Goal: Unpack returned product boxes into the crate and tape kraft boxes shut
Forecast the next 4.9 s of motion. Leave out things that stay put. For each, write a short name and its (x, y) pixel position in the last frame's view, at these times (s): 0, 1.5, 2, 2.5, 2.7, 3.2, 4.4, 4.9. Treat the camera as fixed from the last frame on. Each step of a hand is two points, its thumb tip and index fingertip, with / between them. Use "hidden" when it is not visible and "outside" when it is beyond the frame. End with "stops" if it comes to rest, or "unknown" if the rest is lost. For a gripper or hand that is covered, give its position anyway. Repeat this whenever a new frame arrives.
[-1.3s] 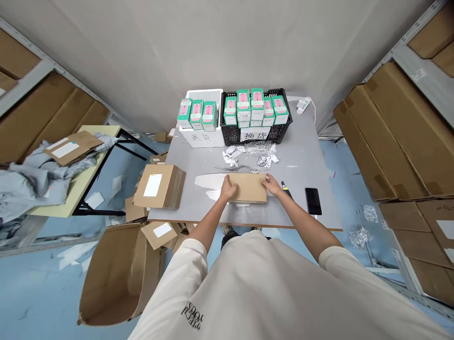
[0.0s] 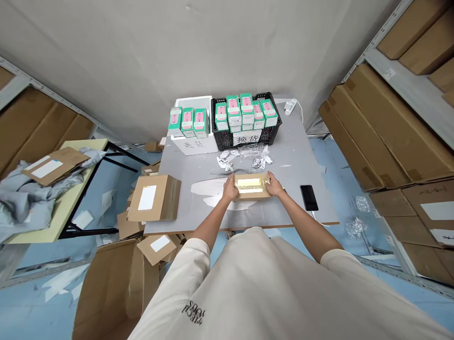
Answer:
small taped kraft box: (252, 185) (251, 196) (252, 182) (253, 181) (251, 181) (241, 178) (254, 179) (256, 178)
left hand: (236, 189)/(233, 174) (236, 190)/(228, 182) (233, 186)/(226, 180) (235, 188)/(238, 182) (235, 187)/(235, 179) (231, 187)/(232, 183) (244, 187)/(245, 178) (262, 189)/(264, 181)
right hand: (266, 184)/(268, 173) (264, 187)/(270, 177) (267, 182)/(271, 181) (267, 182)/(270, 182) (267, 182)/(270, 182) (262, 176)/(259, 176) (265, 181)/(269, 176) (274, 180)/(271, 180)

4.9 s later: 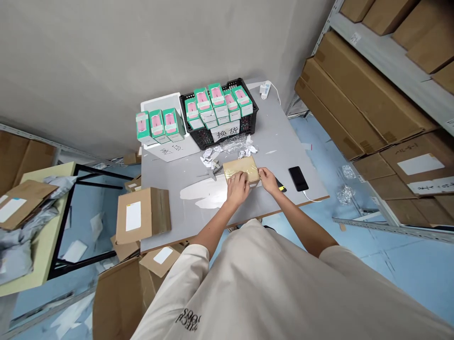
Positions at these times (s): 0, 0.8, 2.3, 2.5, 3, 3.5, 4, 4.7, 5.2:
small taped kraft box: (240, 172) (210, 184) (244, 180) (244, 180) (242, 182) (240, 183) (236, 185) stops
black and yellow utility knife: (279, 185) (279, 185) (279, 185) (279, 185) (275, 169) (253, 160) (235, 180) (234, 183) (231, 182)
left hand: (248, 182)/(249, 174) (195, 195)/(191, 187) (237, 192)/(236, 185) (237, 192)/(236, 185) (236, 195)/(235, 186) (230, 200)/(233, 190) (226, 205)/(231, 194) stops
right hand: (260, 170)/(256, 171) (227, 185)/(227, 182) (280, 183)/(282, 179) (282, 182)/(283, 178) (277, 175)/(279, 173) (258, 164)/(256, 163) (237, 183)/(236, 181) (234, 185)/(234, 183) (233, 185)/(232, 182)

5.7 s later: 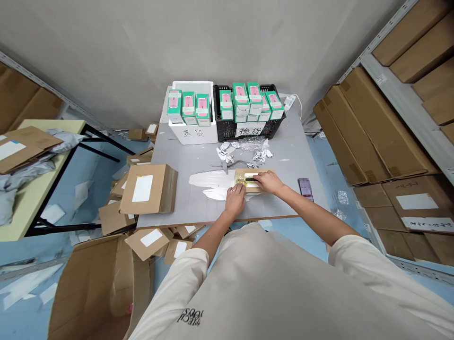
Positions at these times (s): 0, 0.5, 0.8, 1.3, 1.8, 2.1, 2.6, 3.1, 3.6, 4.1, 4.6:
small taped kraft box: (253, 181) (255, 181) (257, 180) (256, 181) (259, 181) stops
black and yellow utility knife: (253, 178) (259, 178) (261, 179) (257, 179) (282, 178) (293, 178) (301, 176) (304, 175) (293, 177) (292, 179) (296, 187)
left hand: (242, 197)/(248, 186) (247, 192)/(247, 184) (248, 192)/(248, 184) (247, 192)/(248, 184) (248, 192)/(248, 184) (248, 192)/(249, 184) (271, 191)/(273, 181) stops
right hand: (255, 182)/(255, 180) (262, 180)/(262, 179) (264, 181)/(262, 179) (260, 181)/(260, 180) (285, 179)/(285, 179) (298, 179)/(295, 179) (305, 179)/(302, 178) (307, 179)/(303, 178) (299, 179)/(294, 178) (295, 182)/(295, 185) (299, 188)/(293, 190)

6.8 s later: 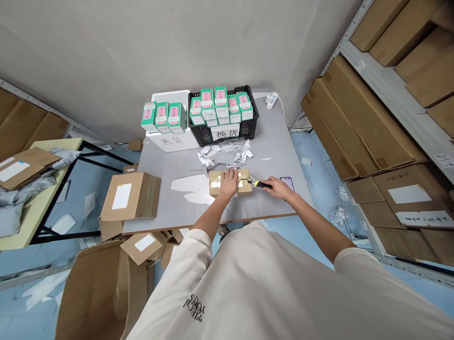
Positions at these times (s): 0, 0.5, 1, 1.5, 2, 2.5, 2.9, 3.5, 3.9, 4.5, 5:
small taped kraft box: (230, 182) (231, 183) (231, 182) (229, 185) (232, 184) (231, 183) (227, 183) (223, 183) stops
black and yellow utility knife: (263, 185) (267, 179) (257, 173) (234, 173) (243, 178) (249, 171) (250, 175) (256, 179) (256, 180) (252, 181) (258, 191)
left hand: (239, 180)/(239, 171) (239, 181)/(239, 171) (238, 190)/(234, 178) (223, 196)/(224, 190) (226, 184)/(227, 178) (245, 191)/(236, 175) (227, 202)/(238, 182) (229, 193)/(236, 180) (227, 195)/(234, 184) stops
right hand: (265, 189)/(260, 182) (269, 184)/(266, 176) (258, 177)/(256, 171) (235, 177)/(236, 175) (245, 181)/(245, 179) (250, 173)/(251, 173) (246, 175)/(249, 176) (257, 178)/(258, 182) (256, 183)/(256, 184) (252, 185)/(256, 186) (255, 191)/(258, 193)

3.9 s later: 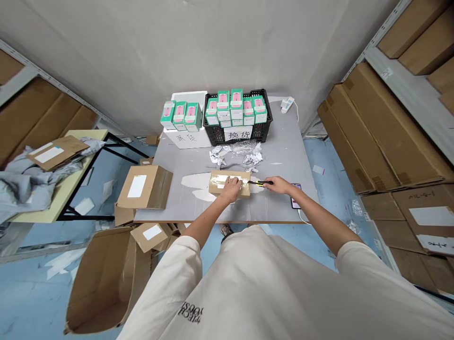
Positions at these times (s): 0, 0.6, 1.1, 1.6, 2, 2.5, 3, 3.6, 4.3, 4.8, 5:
small taped kraft box: (230, 183) (229, 184) (230, 184) (230, 183) (230, 183) (229, 183) (230, 182) (229, 185) (236, 194) (237, 186) (238, 184)
black and yellow utility knife: (264, 183) (260, 184) (266, 194) (266, 190) (264, 189) (262, 189) (269, 180) (254, 185) (259, 184) stops
left hand: (234, 195)/(242, 185) (234, 195)/(242, 185) (234, 194)/(242, 185) (239, 190)/(243, 178) (235, 183)/(241, 175) (237, 182)/(240, 173) (237, 182)/(239, 173) (221, 197)/(217, 181) (225, 192)/(221, 180) (224, 185)/(220, 174) (224, 195)/(223, 184)
right hand: (264, 187)/(264, 187) (260, 188)/(264, 189) (262, 194)/(265, 196) (265, 191)/(267, 193) (264, 192)/(260, 186) (262, 192)/(259, 185) (269, 185)/(268, 178) (253, 190)/(254, 185) (256, 188)/(260, 185) (256, 185)/(258, 183) (257, 189)/(259, 187)

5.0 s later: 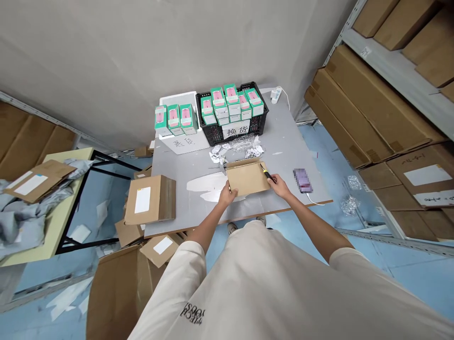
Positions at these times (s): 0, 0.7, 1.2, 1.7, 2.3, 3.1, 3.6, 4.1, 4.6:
small taped kraft box: (248, 178) (248, 183) (245, 176) (243, 173) (239, 174) (241, 174) (244, 174) (246, 173) (247, 172)
black and yellow utility knife: (268, 175) (270, 172) (265, 168) (259, 164) (236, 173) (238, 171) (253, 168) (282, 162) (286, 164)
left hand: (237, 191)/(232, 181) (232, 189)/(229, 186) (231, 186)/(227, 177) (238, 192)/(237, 178) (237, 196)/(235, 180) (236, 196)/(235, 180) (236, 195)/(237, 179) (240, 193)/(239, 179) (259, 182)/(256, 169)
right hand: (269, 179)/(269, 177) (270, 177)/(271, 175) (265, 171)/(266, 169) (261, 166)/(259, 163) (236, 172)/(238, 174) (241, 172)/(242, 174) (255, 170)/(257, 172) (283, 163)/(286, 165) (290, 163)/(292, 168)

